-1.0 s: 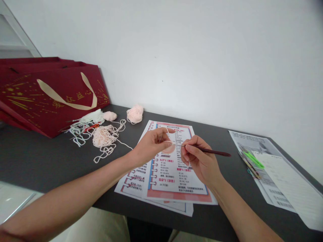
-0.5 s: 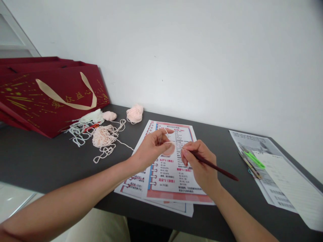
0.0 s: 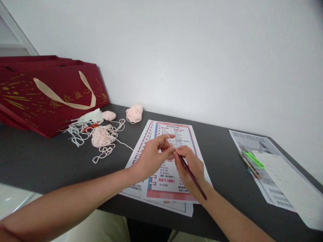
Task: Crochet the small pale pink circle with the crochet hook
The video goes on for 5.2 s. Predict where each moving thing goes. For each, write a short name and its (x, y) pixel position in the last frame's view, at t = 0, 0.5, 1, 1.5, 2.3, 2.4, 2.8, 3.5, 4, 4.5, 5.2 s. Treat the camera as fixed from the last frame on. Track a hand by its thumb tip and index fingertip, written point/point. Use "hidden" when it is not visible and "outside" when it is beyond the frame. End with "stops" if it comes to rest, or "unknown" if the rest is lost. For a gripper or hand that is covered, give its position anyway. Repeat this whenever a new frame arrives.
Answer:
dark red crochet hook: (189, 171) (181, 180) (206, 162) (186, 172) (210, 156) (211, 158) (208, 149) (209, 161) (200, 171) (188, 171) (204, 165)
small pale pink crocheted circle: (170, 155) (168, 149) (167, 147) (171, 156) (164, 150) (163, 151) (163, 152) (169, 149) (168, 148) (171, 154) (167, 145)
left hand: (176, 148)/(176, 137) (173, 144)/(173, 132) (169, 142)/(173, 142) (179, 149)/(178, 137) (170, 146)/(177, 136) (169, 146)/(177, 138) (172, 149)/(177, 141) (174, 143)/(175, 135) (171, 144)/(175, 135) (177, 147)/(178, 138) (172, 141)/(172, 144)
right hand: (177, 155)/(176, 157) (174, 158)/(170, 163) (183, 147)/(186, 153) (175, 156)/(174, 158) (186, 150)/(189, 150) (186, 152)/(189, 152) (190, 148)/(194, 149) (184, 149)/(186, 153) (180, 154)/(181, 157) (177, 157)/(173, 159) (182, 151)/(183, 154)

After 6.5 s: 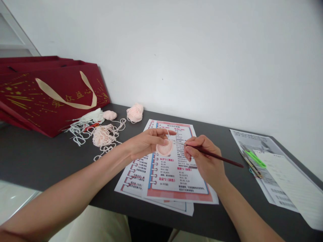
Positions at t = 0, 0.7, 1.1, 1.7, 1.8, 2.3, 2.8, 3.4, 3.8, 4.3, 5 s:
dark red crochet hook: (211, 155) (205, 147) (209, 161) (190, 170) (189, 169) (196, 171) (200, 165) (194, 167) (204, 155) (209, 153) (209, 152)
small pale pink crocheted circle: (165, 148) (169, 147) (169, 147) (170, 152) (171, 153) (168, 146) (167, 143) (171, 153) (169, 150) (164, 149) (169, 147)
left hand: (170, 144)/(176, 135) (174, 143)/(176, 134) (175, 142)/(175, 134) (177, 147)/(177, 134) (177, 147)/(177, 136) (172, 141)/(175, 134) (171, 140)/(170, 143) (178, 147)/(176, 132) (174, 144)/(177, 133) (169, 144)/(176, 136) (174, 143)/(177, 134)
right hand: (187, 148)/(189, 148) (188, 145)/(192, 146) (184, 148)/(187, 151) (177, 154)/(175, 156) (177, 156)/(173, 158) (179, 154)/(179, 156) (181, 152)/(181, 155) (177, 152)/(178, 154) (182, 148)/(185, 148) (186, 149)/(189, 148) (187, 146)/(190, 148)

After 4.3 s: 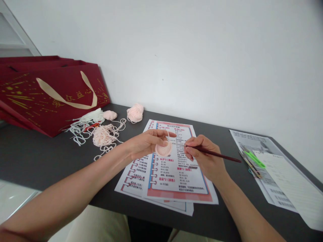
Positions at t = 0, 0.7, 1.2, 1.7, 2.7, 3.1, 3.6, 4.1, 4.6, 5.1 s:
dark red crochet hook: (209, 153) (209, 153) (206, 164) (189, 171) (203, 165) (201, 155) (203, 156) (210, 153) (206, 148) (210, 164)
small pale pink crocheted circle: (164, 149) (169, 147) (169, 148) (171, 153) (166, 143) (171, 151) (169, 149) (164, 148) (168, 148) (169, 147)
left hand: (169, 145)/(176, 136) (175, 143)/(177, 134) (174, 142)/(174, 134) (177, 149)/(179, 139) (170, 139)/(171, 142) (178, 146)/(178, 134) (174, 143)/(176, 133) (170, 144)/(176, 136) (174, 144)/(177, 136) (174, 142)/(175, 133)
right hand: (187, 149)/(190, 148) (187, 146)/(190, 148) (182, 150)/(184, 153) (177, 156)/(174, 159) (182, 150)/(184, 153) (181, 148)/(183, 150) (183, 148)/(185, 149) (186, 149)/(189, 149) (189, 145)/(193, 147) (185, 151)/(186, 153)

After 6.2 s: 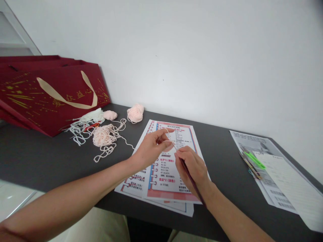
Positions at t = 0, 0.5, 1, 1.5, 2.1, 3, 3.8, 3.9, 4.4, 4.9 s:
dark red crochet hook: (190, 177) (204, 171) (191, 176) (208, 156) (209, 151) (209, 170) (188, 176) (183, 176) (207, 159) (209, 159)
small pale pink crocheted circle: (168, 147) (167, 145) (172, 155) (167, 148) (162, 152) (170, 149) (171, 155) (170, 154) (167, 145) (168, 144)
left hand: (173, 141)/(176, 132) (172, 141)/(174, 143) (180, 149)/(179, 135) (174, 143)/(177, 132) (170, 150)/(178, 143) (176, 143)/(177, 135) (178, 150)/(179, 141) (177, 147)/(178, 138) (173, 141)/(173, 144) (173, 142)/(175, 137)
right hand: (177, 158)/(175, 162) (182, 155)/(183, 156) (178, 157)/(177, 157) (186, 148)/(188, 149) (191, 151)/(195, 151) (184, 154)/(187, 157) (177, 158)/(171, 160) (176, 156)/(170, 159) (185, 146)/(187, 153) (186, 149)/(189, 153)

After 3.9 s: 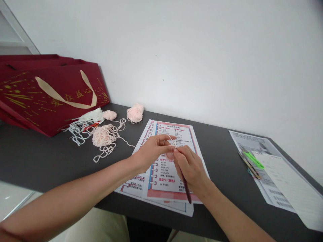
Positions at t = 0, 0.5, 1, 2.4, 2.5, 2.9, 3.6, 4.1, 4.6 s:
dark red crochet hook: (184, 176) (207, 159) (210, 159) (210, 155) (211, 157) (210, 151) (211, 155) (201, 175) (190, 171)
small pale pink crocheted circle: (171, 155) (168, 145) (168, 144) (164, 148) (163, 149) (166, 149) (171, 149) (170, 150) (171, 154)
left hand: (177, 147)/(178, 139) (174, 142)/(173, 144) (174, 142)/(175, 138) (171, 143)/(176, 137) (170, 144)/(176, 139) (173, 147)/(177, 141) (177, 145)/(177, 135) (176, 144)/(176, 135) (177, 149)/(180, 139)
right hand: (176, 156)/(171, 159) (186, 147)/(187, 154) (186, 149)/(189, 153) (187, 150)/(190, 149) (186, 151)/(191, 151) (190, 148)/(196, 149) (188, 148)/(192, 151) (181, 157)/(181, 159) (179, 156)/(175, 159)

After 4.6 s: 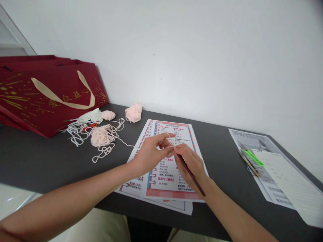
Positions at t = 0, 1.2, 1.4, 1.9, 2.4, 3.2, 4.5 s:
dark red crochet hook: (188, 170) (198, 174) (206, 161) (193, 168) (203, 154) (209, 154) (199, 147)
small pale pink crocheted circle: (169, 153) (166, 144) (165, 144) (171, 154) (169, 149) (159, 153) (172, 149)
left hand: (175, 148)/(178, 138) (170, 141)/(169, 144) (170, 140)/(169, 142) (178, 148)/(178, 136) (175, 144)/(177, 134) (166, 150)/(176, 144) (177, 145)/(177, 136)
right hand: (177, 155)/(173, 158) (179, 157)/(179, 159) (184, 147)/(186, 153) (176, 154)/(176, 155) (183, 147)/(186, 147) (188, 155)/(192, 152) (186, 141)/(189, 144)

